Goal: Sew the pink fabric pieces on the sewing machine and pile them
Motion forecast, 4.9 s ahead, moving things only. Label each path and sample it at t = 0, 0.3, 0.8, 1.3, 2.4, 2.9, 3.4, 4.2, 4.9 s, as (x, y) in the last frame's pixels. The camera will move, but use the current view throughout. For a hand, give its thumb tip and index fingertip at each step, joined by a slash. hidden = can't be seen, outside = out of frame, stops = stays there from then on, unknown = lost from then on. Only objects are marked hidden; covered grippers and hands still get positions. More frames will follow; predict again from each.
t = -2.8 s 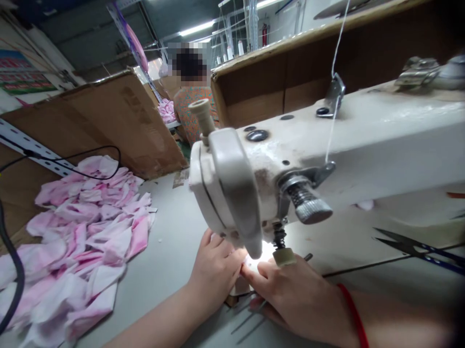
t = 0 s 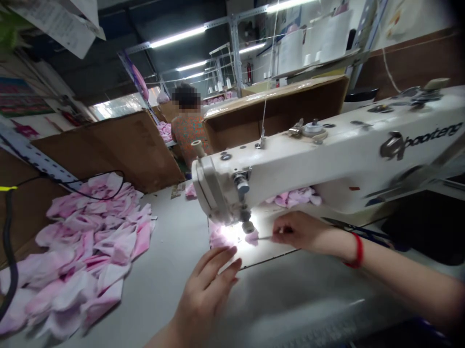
metal tweezers: (272, 235) (270, 269) (260, 287) (261, 280) hidden hidden hidden (252, 238) hidden
pink fabric piece: (222, 235) (222, 235) (222, 235) (222, 235) (229, 242) hidden hidden hidden (213, 223)
small pink fabric tab: (251, 237) (239, 276) (223, 290) (231, 289) (232, 245) (231, 247) (231, 250) (228, 244) hidden
left hand: (232, 278)/(243, 263) (240, 275)/(243, 262) (231, 295)/(223, 269) (234, 287)/(232, 264) (223, 242)/(227, 245) (224, 239)/(230, 246) (228, 241)/(231, 247) (222, 240)/(231, 241) (229, 241)/(233, 240)
right hand: (270, 237)/(277, 242) (278, 277)/(281, 283) (263, 296)/(261, 296) (265, 283)/(259, 286) (253, 232)/(259, 240) (251, 230)/(258, 238) (256, 229)/(265, 239) (258, 231)/(262, 237) (257, 227)/(266, 236)

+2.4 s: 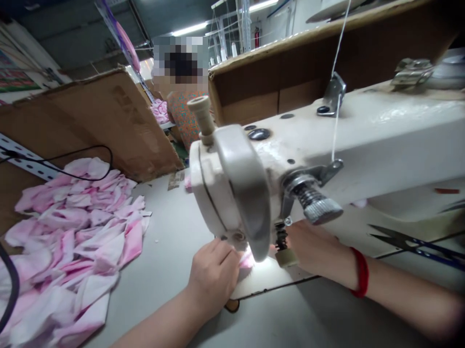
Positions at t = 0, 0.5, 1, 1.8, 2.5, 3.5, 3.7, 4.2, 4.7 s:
metal tweezers: hidden hidden hidden (273, 250) hidden (265, 274) (276, 262) (267, 314) (270, 284)
pink fabric piece: (243, 257) hidden hidden hidden (221, 229) (235, 250) (234, 247) (228, 237) (222, 228)
small pink fabric tab: (247, 261) (246, 265) (246, 267) (243, 260) hidden (239, 264) (239, 264) (243, 270) (251, 261)
left hand: (236, 258)/(240, 260) (238, 254)/(245, 262) (242, 256)/(245, 261) (234, 255)/(247, 256) (243, 256)/(249, 254) (237, 257)/(240, 258) (237, 256)/(244, 260) (236, 269)/(251, 269) (248, 259)/(246, 262)
right hand: (276, 243)/(286, 256) (272, 240)/(282, 251) (281, 240)/(292, 253) (282, 242)/(287, 250) (281, 236)/(293, 250) (273, 275)/(277, 275) (276, 260)/(279, 259) (256, 297)/(244, 280) (264, 271)/(253, 263)

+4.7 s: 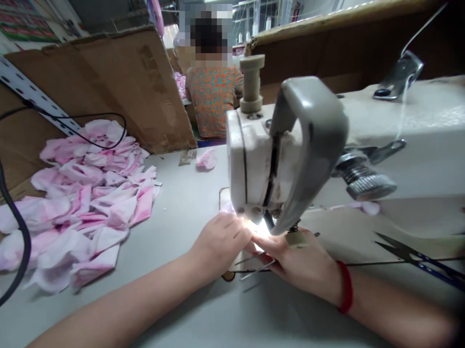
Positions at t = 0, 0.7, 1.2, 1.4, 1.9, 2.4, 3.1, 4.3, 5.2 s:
metal tweezers: (266, 262) (242, 261) (259, 281) (265, 279) (271, 274) (268, 268) hidden (273, 234) (272, 233)
pink fabric piece: (229, 206) (232, 222) (231, 217) (231, 216) (230, 212) (229, 211) (229, 209) hidden (232, 213)
small pink fabric tab: (251, 240) (233, 230) (243, 247) (248, 246) (248, 247) (248, 241) hidden hidden hidden
left hand: (249, 237)/(246, 240) (232, 217)/(234, 227) (244, 242)/(249, 241) (245, 238)/(250, 237) (246, 240)/(253, 237) (248, 237)/(252, 236) (238, 232)/(243, 238) (237, 237)/(251, 244) (243, 242)/(252, 235)
right hand: (262, 251)/(252, 242) (247, 240)/(243, 237) (262, 265)/(246, 254) (265, 265)/(249, 251) (264, 264)/(250, 248) (267, 263)/(259, 257) (280, 225)/(293, 239) (284, 230)/(292, 238) (280, 232)/(286, 238)

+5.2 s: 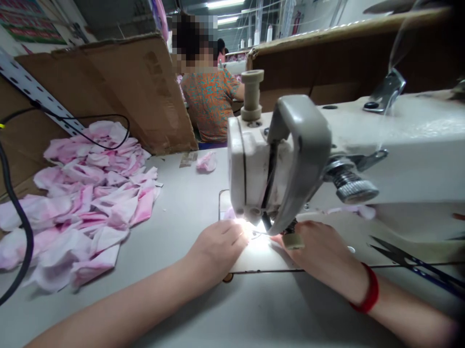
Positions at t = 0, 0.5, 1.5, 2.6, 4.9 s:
metal tweezers: (270, 235) (271, 234) hidden (278, 249) hidden
pink fabric piece: (231, 215) (226, 209) (227, 206) (199, 249) (202, 178)
left hand: (242, 243)/(251, 237) (239, 240)/(251, 240) (239, 230)/(241, 234) (161, 256)/(163, 251) outside/(198, 331)
right hand: (278, 235)/(284, 241) (284, 234)/(291, 239) (283, 227)/(287, 235) (284, 238)/(282, 246) (229, 344)/(228, 317)

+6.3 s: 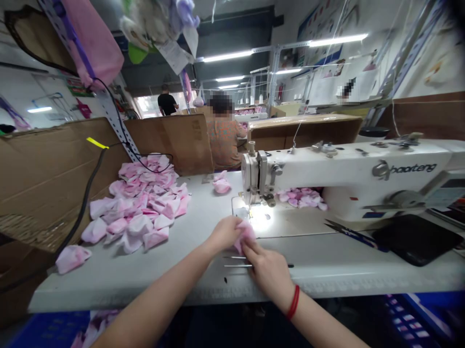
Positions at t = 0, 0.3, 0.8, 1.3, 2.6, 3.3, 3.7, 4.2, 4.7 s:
metal tweezers: (247, 262) (247, 266) (253, 255) (254, 259) (254, 257) stops
pale pink fabric piece: hidden hidden hidden hidden (203, 243) (191, 244) (187, 210) (208, 245) (210, 243)
left hand: (240, 229)/(242, 234) (248, 230)/(251, 235) (251, 225)/(255, 222) (251, 232)/(255, 223) (201, 232)/(203, 225) (188, 237)/(193, 231) (193, 213)/(198, 217) (201, 257)/(217, 246) (202, 245)/(220, 242)
right hand: (259, 265)/(243, 248) (256, 260)/(243, 247) (263, 253)/(248, 236) (262, 257)/(248, 243) (260, 253)/(248, 240) stops

